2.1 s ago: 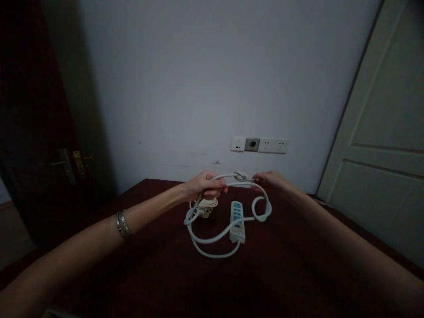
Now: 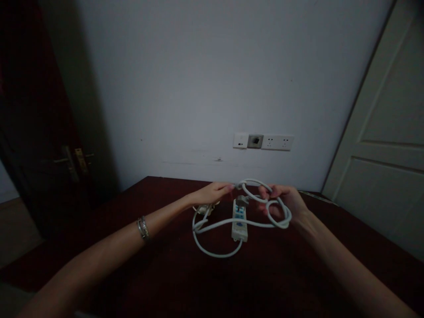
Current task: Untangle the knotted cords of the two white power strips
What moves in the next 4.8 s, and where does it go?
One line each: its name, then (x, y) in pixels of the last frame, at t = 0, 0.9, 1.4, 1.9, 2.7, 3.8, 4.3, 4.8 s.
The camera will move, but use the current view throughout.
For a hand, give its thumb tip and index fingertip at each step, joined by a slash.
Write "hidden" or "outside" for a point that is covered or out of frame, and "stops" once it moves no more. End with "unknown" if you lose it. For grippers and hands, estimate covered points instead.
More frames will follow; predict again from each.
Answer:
left hand: (234, 188)/(235, 196) (224, 175)/(223, 180) (226, 172)/(226, 177) (228, 171)/(229, 177) (238, 186)/(238, 193) (189, 245)/(180, 267) unknown
right hand: (271, 196)/(266, 196) (247, 170)/(248, 157) (237, 176)/(238, 165) (237, 183)/(236, 162) (286, 158)/(280, 166) (315, 188)/(316, 188) (319, 202)/(325, 199) (327, 196)/(330, 193)

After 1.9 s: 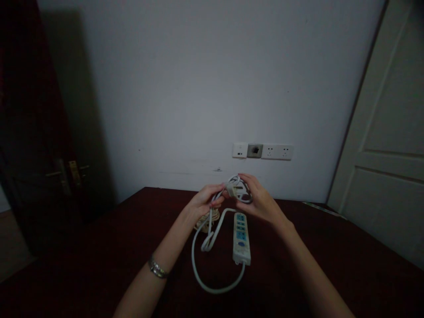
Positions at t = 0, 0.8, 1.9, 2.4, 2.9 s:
left hand: (227, 186)/(228, 194) (239, 204)/(239, 211) (184, 282)/(172, 310) unknown
right hand: (238, 200)/(236, 177) (288, 171)/(283, 180) (321, 203)/(322, 203) (327, 218)/(333, 214) (336, 212)/(339, 208)

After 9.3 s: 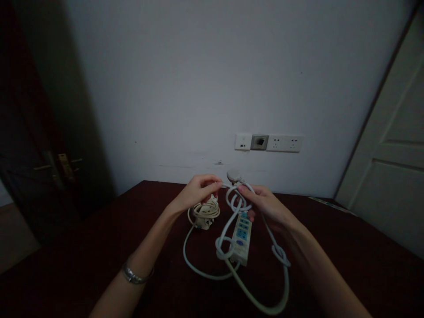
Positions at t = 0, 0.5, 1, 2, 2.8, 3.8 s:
white power strip with blue sockets and knotted cord: (241, 238) (241, 235) (240, 235) (246, 247) (243, 238) (241, 239)
left hand: (221, 186)/(223, 189) (220, 179)/(214, 180) (220, 176)/(214, 180) (247, 210)/(247, 218) (244, 208)/(243, 202) (234, 188)/(233, 177)
right hand: (236, 187)/(231, 197) (237, 181)/(231, 176) (237, 182)/(234, 193) (253, 195)/(253, 201) (261, 180)/(259, 183) (246, 180)/(247, 186)

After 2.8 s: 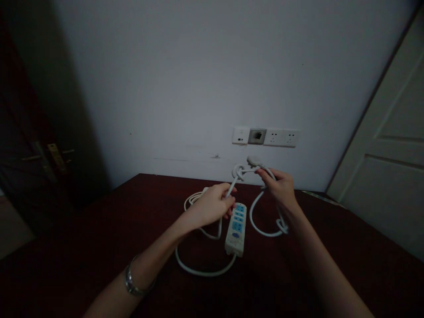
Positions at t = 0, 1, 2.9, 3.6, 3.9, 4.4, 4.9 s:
white power strip with blue sockets and knotted cord: (237, 228) (234, 228) (230, 233) (233, 228) (233, 227) (232, 229) (226, 228)
left hand: (239, 199)/(238, 194) (229, 179)/(229, 169) (232, 194)/(252, 204) (217, 216)/(235, 216) (214, 222)/(223, 227) (216, 207)/(220, 206) (221, 193)/(224, 186)
right hand: (256, 172)/(254, 175) (241, 171)/(242, 178) (228, 169)/(230, 175) (261, 167)/(264, 176) (257, 163)/(257, 172) (243, 175)/(231, 198) (230, 205)/(231, 180)

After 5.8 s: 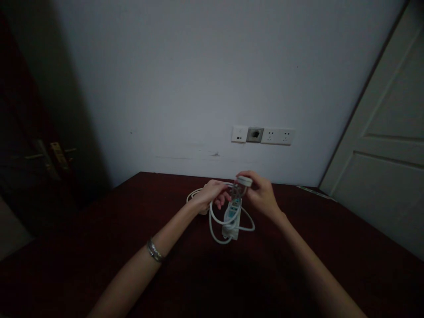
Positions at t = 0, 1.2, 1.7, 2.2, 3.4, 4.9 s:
left hand: (230, 187)/(233, 192) (230, 190)/(233, 193) (225, 185)/(222, 193) (227, 180)/(227, 187) (230, 182)/(229, 189) (217, 174)/(218, 179)
right hand: (241, 183)/(238, 179) (311, 149)/(308, 153) unknown

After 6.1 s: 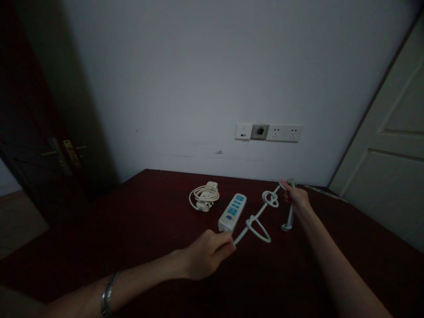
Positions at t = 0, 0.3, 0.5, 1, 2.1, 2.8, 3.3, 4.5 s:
white power strip with blue sockets and knotted cord: (233, 213) (232, 213) (232, 213) (232, 213) (249, 216) (252, 216) (256, 217) (256, 222)
left hand: (235, 246)/(225, 256) (238, 270)/(227, 276) (240, 286)/(230, 291) (218, 243)/(214, 265) (192, 221)/(208, 219) (221, 172)/(226, 170) (234, 156)/(232, 154) (233, 151)/(231, 157)

